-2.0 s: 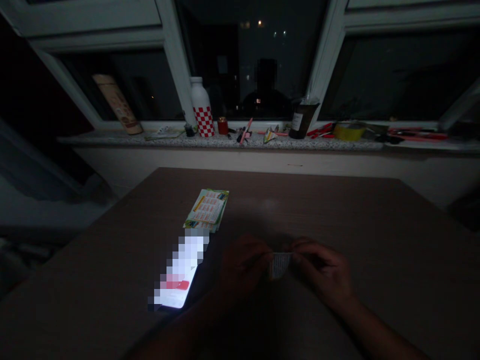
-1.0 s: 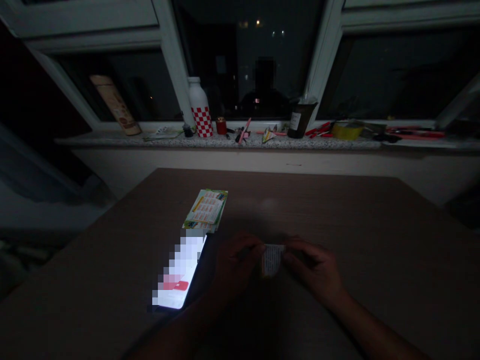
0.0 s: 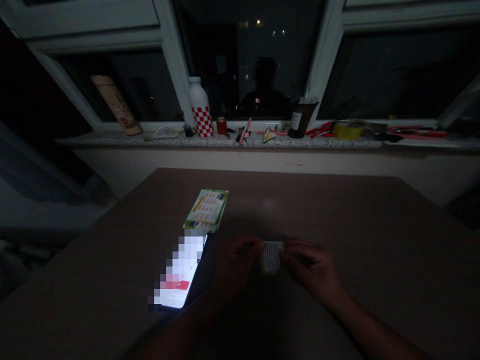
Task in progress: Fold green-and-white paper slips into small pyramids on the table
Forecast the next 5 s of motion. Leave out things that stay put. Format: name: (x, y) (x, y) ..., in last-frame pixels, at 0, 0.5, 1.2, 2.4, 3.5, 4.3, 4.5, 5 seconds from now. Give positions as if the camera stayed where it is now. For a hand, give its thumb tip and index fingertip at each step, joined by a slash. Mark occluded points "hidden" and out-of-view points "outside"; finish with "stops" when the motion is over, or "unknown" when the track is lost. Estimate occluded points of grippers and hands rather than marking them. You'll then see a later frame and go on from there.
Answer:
green-and-white printed paper slip: (271, 256) (271, 254) (269, 251) (267, 247) (273, 243) (279, 259) (279, 261) hidden
left hand: (261, 243)/(262, 248) (259, 242)/(260, 247) (258, 241)/(259, 245) (256, 237)/(255, 238) (258, 239)/(259, 243) (274, 265)/(278, 264) (274, 269)/(277, 265) (274, 271)/(276, 275)
right hand: (282, 254)/(278, 256) (281, 256)/(277, 259) (282, 254)/(280, 259) (281, 255)/(279, 261) (292, 248)/(289, 252) (286, 265)/(283, 264) (284, 268)/(279, 268) (284, 275)/(277, 275)

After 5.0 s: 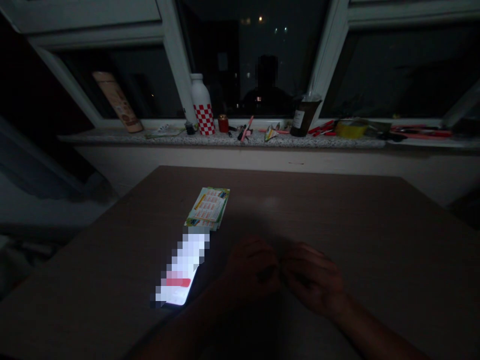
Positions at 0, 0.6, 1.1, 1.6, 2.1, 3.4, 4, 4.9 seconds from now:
green-and-white printed paper slip: hidden hidden hidden (285, 268) (277, 257) (280, 250) (281, 252) (282, 254)
left hand: (276, 269)/(278, 273) (272, 266)/(276, 259) (276, 272)/(278, 273) (273, 272)/(277, 274) (260, 248)/(260, 252) (265, 244)/(265, 237) (274, 260)/(277, 260) (268, 255)/(270, 259)
right hand: (286, 274)/(280, 274) (291, 263)/(288, 265) (286, 274)/(282, 275) (292, 272)/(294, 276) (304, 251)/(300, 251) (292, 249)/(289, 252) (290, 261)/(287, 258) (300, 247)/(303, 253)

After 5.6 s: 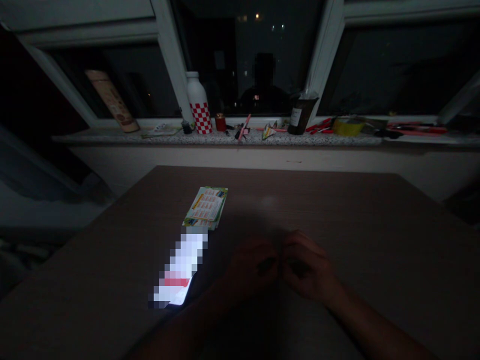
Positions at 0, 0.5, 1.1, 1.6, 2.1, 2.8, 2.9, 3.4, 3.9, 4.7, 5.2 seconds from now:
left hand: (275, 262)/(278, 265) (277, 268)/(279, 267) (277, 272)/(277, 270) (278, 270)/(279, 270) (263, 253)/(265, 255) (273, 255)/(276, 252) (270, 251)/(273, 250) (276, 261)/(279, 261) (274, 260)/(279, 261) (268, 248)/(269, 247) (268, 247)/(269, 248)
right hand: (284, 263)/(284, 261) (284, 266)/(284, 268) (284, 270)/(284, 274) (285, 268)/(284, 270) (302, 248)/(306, 254) (283, 254)/(274, 250) (286, 247)/(279, 246) (286, 263)/(283, 260) (289, 256)/(292, 260) (293, 247)/(291, 242) (288, 252)/(286, 249)

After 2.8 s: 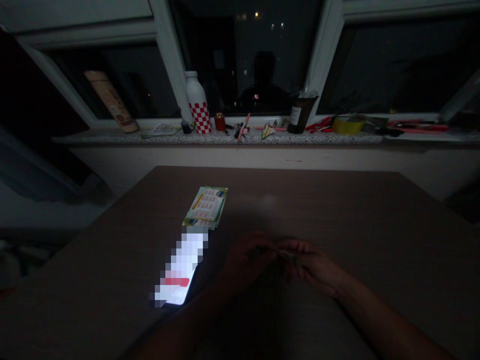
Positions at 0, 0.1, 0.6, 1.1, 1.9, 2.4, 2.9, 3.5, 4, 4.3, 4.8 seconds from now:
green-and-white printed paper slip: (286, 254) (282, 248) (282, 251) (282, 254) (279, 252) (275, 248) (275, 248) (286, 271) (285, 260) (281, 255) (280, 254)
left hand: (273, 255)/(275, 251) (270, 250)/(273, 249) (276, 260)/(279, 260) (274, 260)/(279, 260) (268, 247)/(268, 246) (268, 246)/(269, 247) (263, 254)/(277, 247) (269, 276)/(276, 273) (272, 267)/(272, 266) (268, 270)/(273, 265) (269, 268)/(276, 266)
right hand: (283, 253)/(274, 249) (285, 246)/(279, 245) (286, 262)/(283, 259) (289, 255)/(292, 259) (293, 247)/(291, 241) (288, 251)/(285, 248) (290, 263)/(291, 270) (299, 262)/(291, 266) (292, 280)/(279, 258) (289, 266)/(277, 250) (287, 265)/(277, 249)

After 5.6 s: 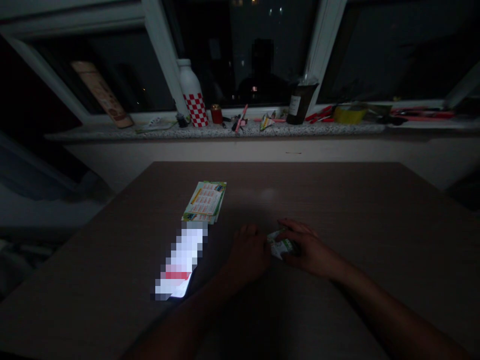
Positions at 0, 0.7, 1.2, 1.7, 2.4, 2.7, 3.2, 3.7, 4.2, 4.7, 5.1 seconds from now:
green-and-white printed paper slip: (279, 245) (279, 244) (279, 244) (279, 242) (274, 243) (275, 241) (274, 240) (275, 240) (278, 242) (278, 233) (279, 233)
left hand: (269, 244)/(266, 245) (272, 245)/(267, 246) (271, 245)/(266, 244) (274, 247)/(266, 244) (256, 244)/(254, 245) (262, 242)/(259, 239) (260, 240)/(259, 233) (276, 252)/(262, 232) (278, 258)/(271, 234) (271, 244)/(269, 241) (268, 238)/(269, 238)
right hand: (287, 257)/(276, 241) (284, 257)/(276, 242) (285, 257)/(275, 242) (284, 258)/(272, 244) (285, 257)/(272, 243) (282, 254)/(271, 241) (279, 252)/(270, 237) (283, 256)/(269, 238) (285, 257)/(272, 235) (286, 249)/(279, 244) (291, 240)/(287, 238)

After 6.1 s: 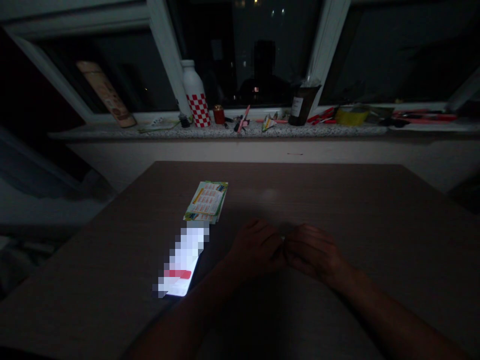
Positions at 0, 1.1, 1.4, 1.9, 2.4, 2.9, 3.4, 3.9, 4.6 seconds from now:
green-and-white printed paper slip: (283, 239) (283, 240) (296, 228) (286, 242) (283, 269) (281, 249) (288, 233) stops
left hand: (283, 248)/(278, 249) (269, 241)/(268, 241) (257, 233)/(256, 235) (279, 246)/(282, 244) (277, 260)/(276, 247) (274, 245)/(268, 221) (277, 243)/(281, 249) (276, 238)/(265, 246) (276, 239)/(256, 240)
right hand: (287, 255)/(286, 256) (297, 248)/(295, 250) (311, 238)/(310, 240) (296, 247)/(294, 245) (295, 255)/(286, 253) (297, 254)/(293, 253) (297, 243)/(299, 248) (293, 239)/(297, 246) (295, 238)/(300, 246)

